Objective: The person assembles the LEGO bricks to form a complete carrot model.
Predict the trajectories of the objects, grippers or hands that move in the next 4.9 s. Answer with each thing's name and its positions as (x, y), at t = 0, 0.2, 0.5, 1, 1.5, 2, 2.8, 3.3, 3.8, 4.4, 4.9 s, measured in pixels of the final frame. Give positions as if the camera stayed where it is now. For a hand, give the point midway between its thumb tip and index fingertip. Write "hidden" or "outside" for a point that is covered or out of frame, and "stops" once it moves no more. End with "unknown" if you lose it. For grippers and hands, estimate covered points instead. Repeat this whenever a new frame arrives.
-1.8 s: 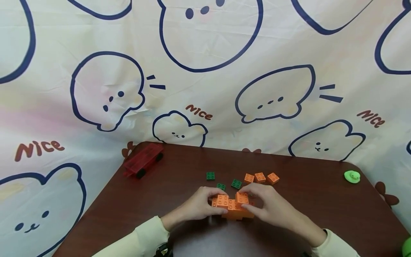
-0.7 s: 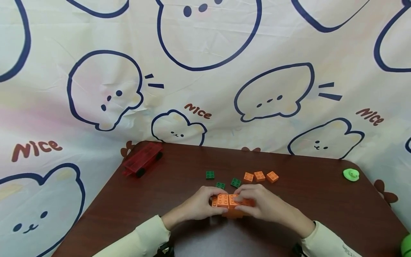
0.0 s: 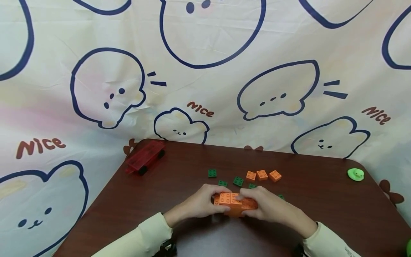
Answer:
orange square LEGO brick: (262, 175) (262, 175) (262, 175) (262, 175) (262, 175) (262, 175) (262, 176) (254, 189) (249, 199) stops
right hand: (235, 209) (235, 209) (234, 209) (234, 210) (239, 207) (263, 177) (257, 180) (249, 196) (243, 207) (242, 206) (244, 210)

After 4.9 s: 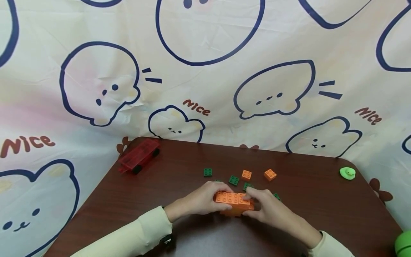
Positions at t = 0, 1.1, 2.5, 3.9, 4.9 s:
orange square LEGO brick: (270, 174) (270, 174) (269, 176) (232, 193) (228, 193)
left hand: (230, 203) (230, 203) (229, 201) (215, 197) (216, 197)
right hand: (240, 209) (242, 210) (263, 177) (226, 200) (228, 206)

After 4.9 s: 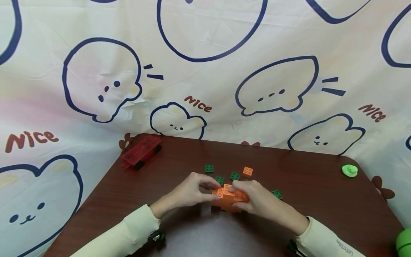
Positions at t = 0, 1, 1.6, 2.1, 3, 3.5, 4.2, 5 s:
orange square LEGO brick: (248, 171) (248, 171) (248, 171) (247, 172) (244, 182) (241, 190) stops
left hand: (217, 193) (217, 193) (219, 193) (225, 192) stops
right hand: (229, 202) (228, 201) (243, 172) (243, 174) (239, 185) (236, 196) (239, 202) (238, 203)

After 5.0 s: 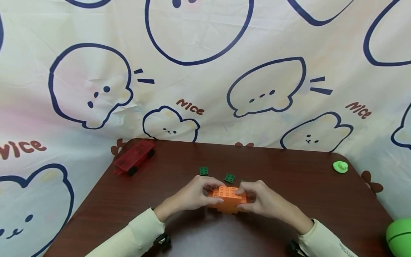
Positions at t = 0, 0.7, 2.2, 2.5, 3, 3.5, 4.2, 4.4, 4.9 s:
green square LEGO plate: (243, 184) (243, 184) (246, 185) (242, 191) stops
left hand: (221, 195) (221, 195) (231, 195) (230, 194) (230, 195) (230, 195) (206, 180) (211, 184) (209, 190)
right hand: (233, 204) (236, 202) (242, 188) (239, 195) (235, 200) stops

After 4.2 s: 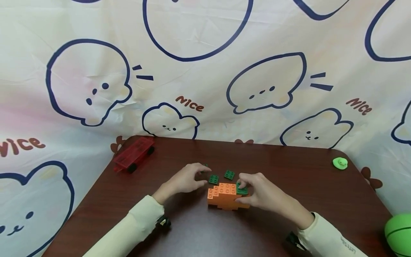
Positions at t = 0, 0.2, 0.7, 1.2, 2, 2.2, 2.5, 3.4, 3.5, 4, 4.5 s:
green square LEGO plate: (214, 179) (214, 180) (210, 184) (209, 170) (218, 186) stops
left hand: (206, 177) (211, 181) (209, 186) (207, 173) (217, 189) (217, 189) (219, 189) (221, 190) stops
right hand: (236, 197) (236, 197) (236, 197) (236, 197) (235, 198) (235, 198) (235, 198) (235, 198) (235, 198) (262, 193) (261, 191)

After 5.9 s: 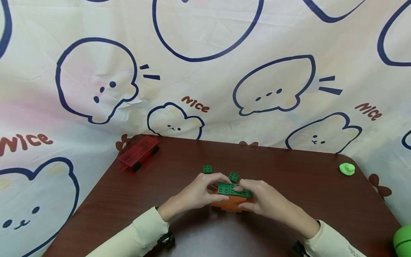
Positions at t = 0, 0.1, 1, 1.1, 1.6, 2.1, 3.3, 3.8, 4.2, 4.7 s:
green square LEGO plate: (234, 176) (234, 176) (234, 176) (234, 176) (234, 176) (234, 176) (253, 189) stops
right hand: (234, 202) (236, 202) (236, 201) (234, 201) (236, 174) (227, 179) (248, 197) stops

